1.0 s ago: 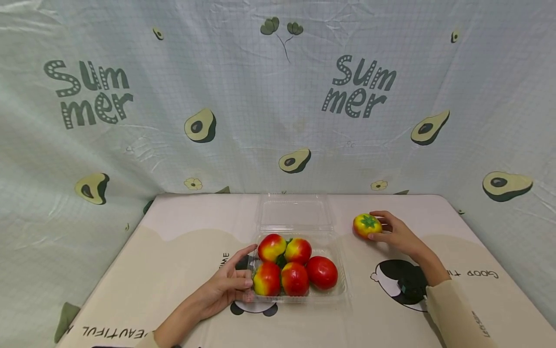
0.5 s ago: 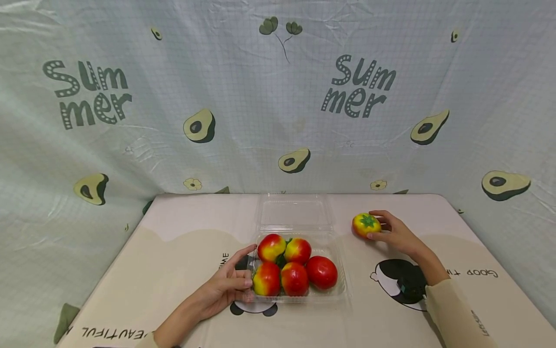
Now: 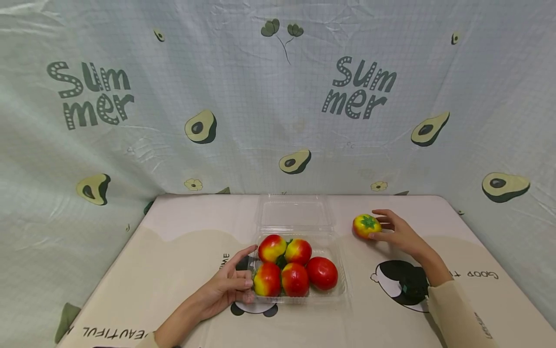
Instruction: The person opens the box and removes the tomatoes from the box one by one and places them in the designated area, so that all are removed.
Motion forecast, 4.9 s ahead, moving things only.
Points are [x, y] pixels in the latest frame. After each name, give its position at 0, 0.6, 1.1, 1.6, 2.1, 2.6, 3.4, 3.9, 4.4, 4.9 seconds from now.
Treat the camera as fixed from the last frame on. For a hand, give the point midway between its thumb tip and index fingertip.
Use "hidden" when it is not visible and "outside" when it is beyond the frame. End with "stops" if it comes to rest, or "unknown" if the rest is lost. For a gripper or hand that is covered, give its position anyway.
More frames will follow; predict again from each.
right hand: [367, 222] [373, 214] [358, 217] [334, 232] [316, 263] [311, 276] [311, 284] [313, 284] [314, 283] [316, 282]

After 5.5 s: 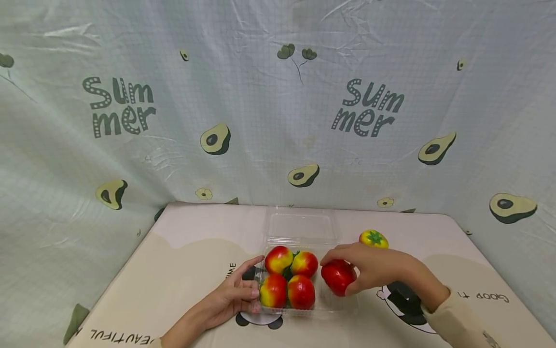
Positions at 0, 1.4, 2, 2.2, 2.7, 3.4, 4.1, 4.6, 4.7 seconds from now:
red and yellow tomato: [339, 276] [351, 264] [355, 259] [357, 256] [359, 252] [366, 247] [374, 241] [378, 238] [380, 237]
right hand: [328, 282] [344, 264] [348, 258] [350, 256] [352, 252] [359, 244] [367, 239] [372, 236] [374, 235]

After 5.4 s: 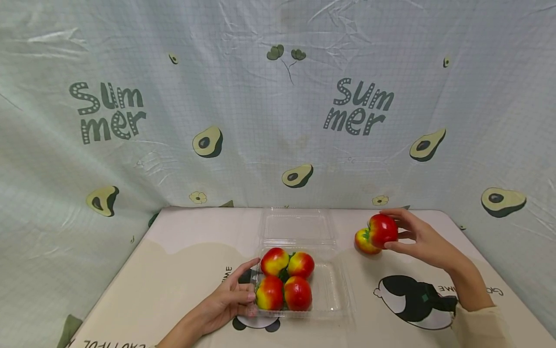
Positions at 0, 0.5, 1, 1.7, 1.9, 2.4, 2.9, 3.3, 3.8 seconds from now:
red and yellow tomato: [383, 231] [391, 228] [397, 226] [400, 227] [402, 228] [402, 232] [402, 236] [399, 237] [398, 238]
right hand: [377, 229] [387, 226] [393, 224] [397, 224] [399, 225] [398, 229] [398, 233] [396, 236] [397, 238]

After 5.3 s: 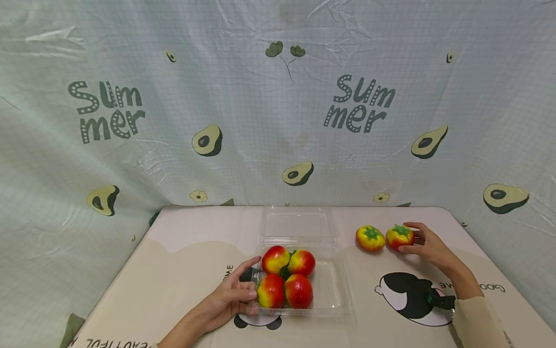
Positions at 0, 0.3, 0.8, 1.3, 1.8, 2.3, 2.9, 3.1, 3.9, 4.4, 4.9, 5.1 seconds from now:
right hand: [397, 236] [398, 236] [396, 235] [397, 236] [399, 236] [398, 236] [399, 235] [401, 233] [399, 225] [387, 220] [367, 222] [356, 226]

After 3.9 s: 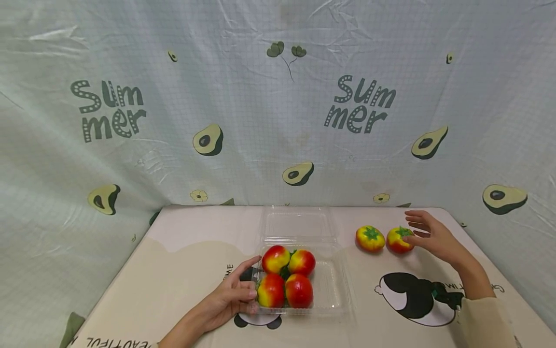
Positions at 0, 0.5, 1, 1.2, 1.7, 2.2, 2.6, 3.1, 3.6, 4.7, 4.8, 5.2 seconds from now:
red and yellow tomato: [301, 263] [301, 263] [301, 263] [301, 263] [301, 263] [301, 263] [301, 263] [301, 261] [301, 261] [309, 258] stops
right hand: [399, 225] [387, 221] [367, 222] [356, 226] [326, 237] [305, 248] [296, 252] [293, 257] [293, 260] [299, 259] [299, 259] [304, 258]

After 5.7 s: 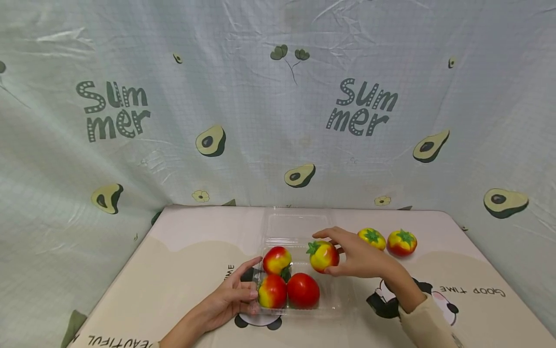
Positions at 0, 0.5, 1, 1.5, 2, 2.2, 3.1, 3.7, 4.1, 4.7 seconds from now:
red and yellow tomato: [324, 257] [334, 252] [342, 247] [357, 238] [369, 234] [373, 232] [397, 227] [415, 225] [425, 225] [432, 230]
right hand: [315, 255] [325, 250] [334, 245] [350, 236] [361, 231] [366, 229] [391, 226] [411, 223] [421, 223] [426, 225]

